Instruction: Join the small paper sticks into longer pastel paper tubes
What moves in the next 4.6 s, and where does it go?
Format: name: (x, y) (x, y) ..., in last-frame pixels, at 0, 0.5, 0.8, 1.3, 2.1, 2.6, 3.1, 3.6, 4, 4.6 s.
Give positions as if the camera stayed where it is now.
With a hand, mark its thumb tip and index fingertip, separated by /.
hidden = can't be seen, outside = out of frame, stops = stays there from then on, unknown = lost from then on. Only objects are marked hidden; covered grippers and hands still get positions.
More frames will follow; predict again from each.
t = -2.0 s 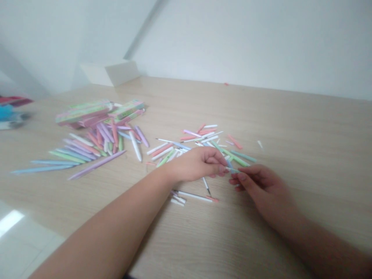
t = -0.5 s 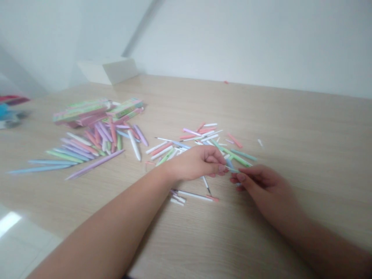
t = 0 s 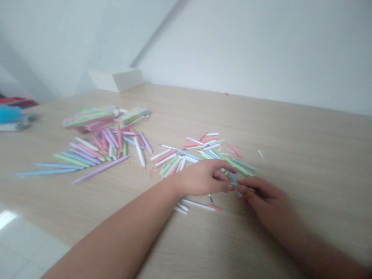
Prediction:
green pen upper barrel: hidden hidden hidden hidden hidden hidden hidden (205, 157) (203, 155) (234, 178)
left hand: (234, 190)/(237, 175) (229, 191)/(246, 176) (232, 186)/(239, 173) (228, 185)/(230, 184) (228, 186)/(232, 176) (230, 187)/(236, 180) (231, 186)/(250, 175) (232, 190)/(244, 188) (234, 196)/(246, 191) (223, 150)/(222, 150)
right hand: (238, 185)/(235, 183) (238, 183)/(234, 179) (238, 184)/(232, 174) (237, 186)/(231, 176) (237, 188)/(231, 186) (238, 188)/(233, 186) (258, 174)/(253, 176) (215, 147)/(214, 148) (206, 159)/(210, 161) (232, 167)/(229, 167)

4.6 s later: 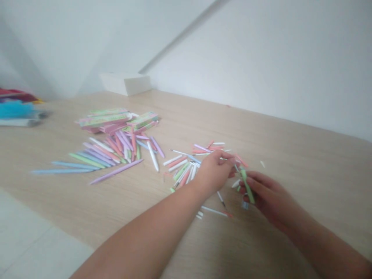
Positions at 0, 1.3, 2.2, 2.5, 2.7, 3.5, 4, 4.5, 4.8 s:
green pen upper barrel: (247, 186) (226, 251) (231, 258) (229, 254) (229, 252) (264, 198) (259, 194) (256, 194) (254, 196)
left hand: (235, 160)/(234, 160) (207, 153)/(204, 155) (210, 157)/(209, 156) (214, 156)/(210, 155) (215, 156)/(211, 154) (237, 187)/(237, 186) (236, 188)/(238, 190) (234, 188)/(235, 191) (238, 192)/(238, 191)
right hand: (245, 176)/(239, 176) (229, 254)/(229, 258) (243, 254)/(235, 257) (238, 250)/(233, 250) (236, 249)/(233, 249) (248, 194)/(246, 192) (244, 190)/(243, 193) (242, 192)/(240, 193) (240, 193)/(238, 194)

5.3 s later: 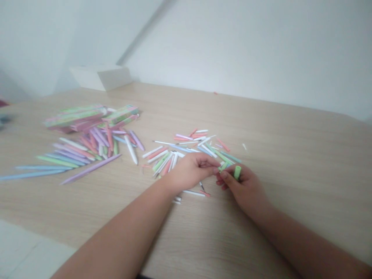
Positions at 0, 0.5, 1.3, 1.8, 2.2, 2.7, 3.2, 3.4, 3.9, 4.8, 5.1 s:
green pen upper barrel: (237, 173) (232, 172) (228, 177) (233, 176) (224, 174) (226, 201) (225, 192) (223, 191) (223, 190) (222, 186) (222, 186)
left hand: (221, 171)/(224, 172) (217, 159)/(217, 155) (222, 174)/(230, 172) (222, 171)/(228, 166) (220, 179)/(226, 174) (221, 203)/(222, 199) (219, 193)/(221, 193) (218, 191)/(220, 191) (219, 191)/(219, 189) (217, 189)/(215, 188) (218, 189)/(216, 186)
right hand: (221, 171)/(221, 177) (215, 174)/(215, 172) (213, 177)/(216, 182) (230, 166)/(221, 171) (233, 167)/(229, 161) (242, 161)/(238, 155) (231, 164)/(226, 156) (233, 160)/(225, 155) (220, 149)/(218, 151) (218, 148)/(220, 147) (214, 139)/(215, 140)

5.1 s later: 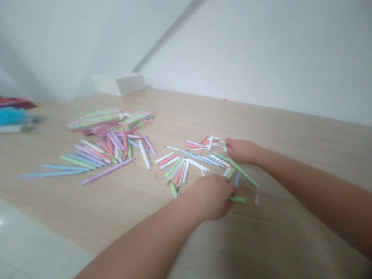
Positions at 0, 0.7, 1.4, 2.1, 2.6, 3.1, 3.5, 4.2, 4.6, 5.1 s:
green pen upper barrel: (237, 199) (237, 200) (236, 199) (236, 198) (236, 197) (236, 197) (237, 196) (241, 196) (234, 196) (243, 188)
white pen refill: hidden (214, 147) (229, 134) (266, 189) (252, 197) (251, 196) (252, 196) (249, 200) (271, 188) (284, 192)
left hand: (233, 203)/(230, 198) (233, 203)/(229, 199) (237, 203)/(231, 195) (244, 192)/(251, 191) (234, 184)/(242, 185) (233, 185)/(241, 186) (231, 185)/(239, 187) (238, 194)/(245, 190) (239, 204)/(233, 196) (239, 188)/(239, 189)
right hand: (226, 148)/(226, 148) (212, 148)/(206, 147) (223, 139)/(223, 143) (255, 189)/(248, 193) (251, 200)/(258, 214) (251, 199)/(258, 214) (251, 199)/(258, 214) (248, 204)/(251, 215) (265, 188)/(255, 190) (275, 189)/(270, 190)

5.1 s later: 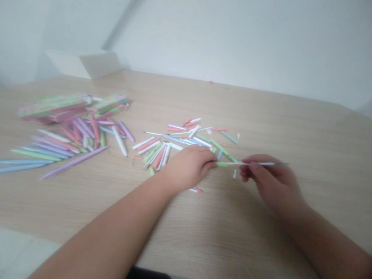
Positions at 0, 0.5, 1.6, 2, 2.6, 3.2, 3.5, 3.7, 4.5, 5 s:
green pen upper barrel: (220, 164) (223, 159) (195, 139) (200, 156) (200, 156) (199, 156) (199, 156) (199, 157) (204, 162) (211, 166)
white pen refill: (256, 164) (242, 158) (204, 129) (219, 159) (219, 159) (219, 157) (219, 158) (219, 159) hidden hidden
green tapered pen barrel: hidden hidden hidden (242, 159) (250, 163) (253, 161) (254, 161) (249, 163) (228, 165) (228, 168)
left hand: (216, 164)/(217, 166) (216, 158)/(220, 160) (190, 125)/(191, 153) (212, 154)/(198, 166) (211, 155)/(197, 165) (210, 153)/(196, 165) (210, 154)/(196, 166) (211, 155)/(197, 166) (211, 166)/(213, 170) (213, 167)/(212, 172)
right hand: (248, 161)/(244, 163) (230, 183)/(234, 150) (211, 155)/(205, 158) (245, 161)/(243, 157) (255, 166)/(255, 159) (259, 166)/(261, 159) (259, 166)/(261, 159) (254, 167)/(256, 160) (237, 168)/(236, 168) (234, 172)/(230, 165)

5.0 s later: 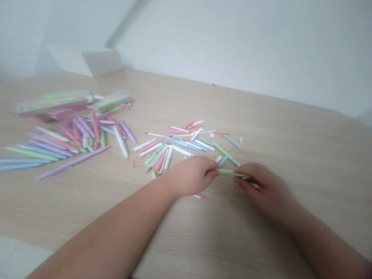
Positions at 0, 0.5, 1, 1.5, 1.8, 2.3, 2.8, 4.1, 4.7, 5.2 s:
green pen upper barrel: (215, 170) (220, 173) (219, 173) (215, 159) (213, 151) (200, 155) (199, 156) hidden hidden hidden
green tapered pen barrel: (232, 174) (237, 177) (235, 176) (232, 178) (234, 164) (214, 183) (211, 186) hidden hidden hidden
left hand: (218, 173)/(216, 177) (222, 175)/(222, 177) (220, 175)/(222, 177) (221, 177)/(222, 180) (221, 151)/(219, 148) (199, 139)/(198, 154) (199, 136)/(197, 155) (227, 184)/(226, 179) (108, 122)/(112, 126) (108, 131)/(110, 127)
right hand: (238, 178)/(234, 171) (240, 181)/(240, 185) (242, 180)/(238, 176) (237, 184)/(234, 186) (239, 172)/(238, 182) (223, 189)/(214, 193) (220, 206)/(210, 181) (226, 179)/(223, 185) (228, 180)/(225, 168) (247, 157)/(252, 146)

